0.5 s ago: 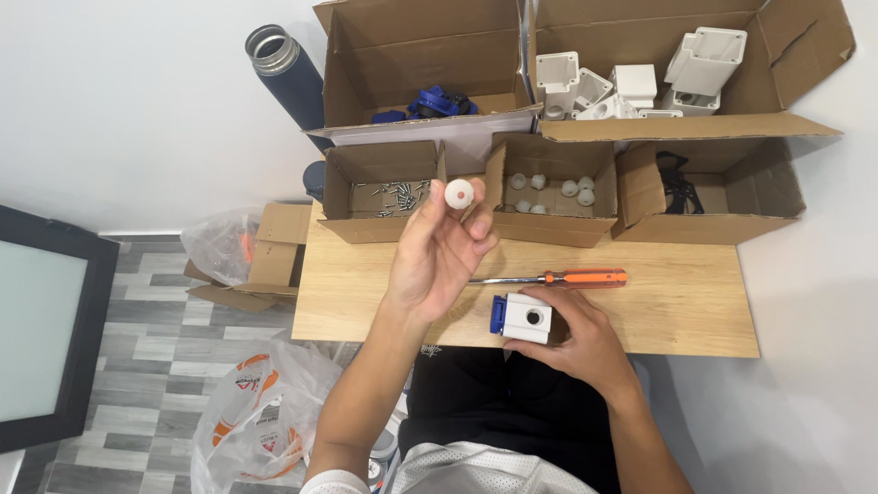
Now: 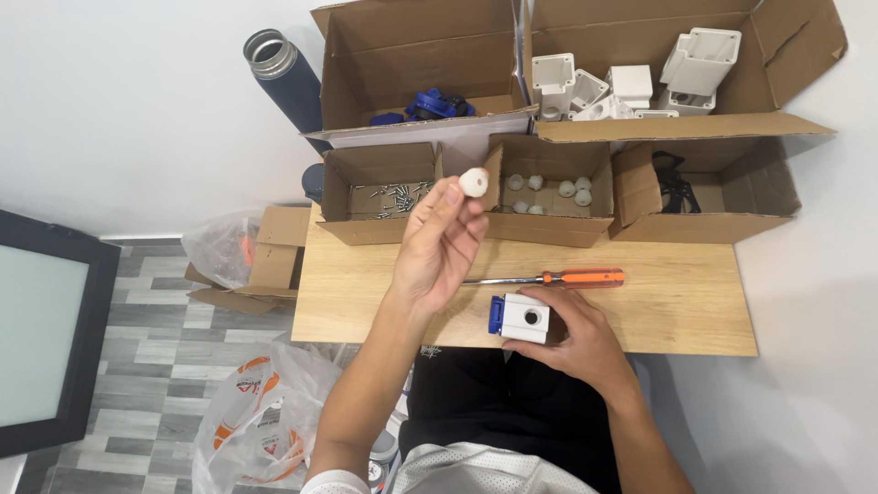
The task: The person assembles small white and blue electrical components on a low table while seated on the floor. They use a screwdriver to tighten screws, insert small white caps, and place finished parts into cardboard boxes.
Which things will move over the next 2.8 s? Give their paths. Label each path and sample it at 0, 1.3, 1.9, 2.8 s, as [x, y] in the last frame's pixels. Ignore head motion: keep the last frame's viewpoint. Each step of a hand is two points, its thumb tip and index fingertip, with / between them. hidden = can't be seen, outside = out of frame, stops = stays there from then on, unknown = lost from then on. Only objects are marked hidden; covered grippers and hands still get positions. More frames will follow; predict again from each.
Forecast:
white and blue electrical component: [521, 317] [467, 307] [450, 305] [462, 321]
orange-handled screwdriver: [545, 279] [543, 278] [596, 320] [574, 387]
left hand: [456, 191]/[463, 186] [483, 332]/[470, 296] [472, 335]/[433, 298] [484, 342]/[482, 306]
right hand: [511, 347]/[523, 290] [552, 293]/[557, 262] [634, 362]/[628, 336] [602, 413]/[588, 387]

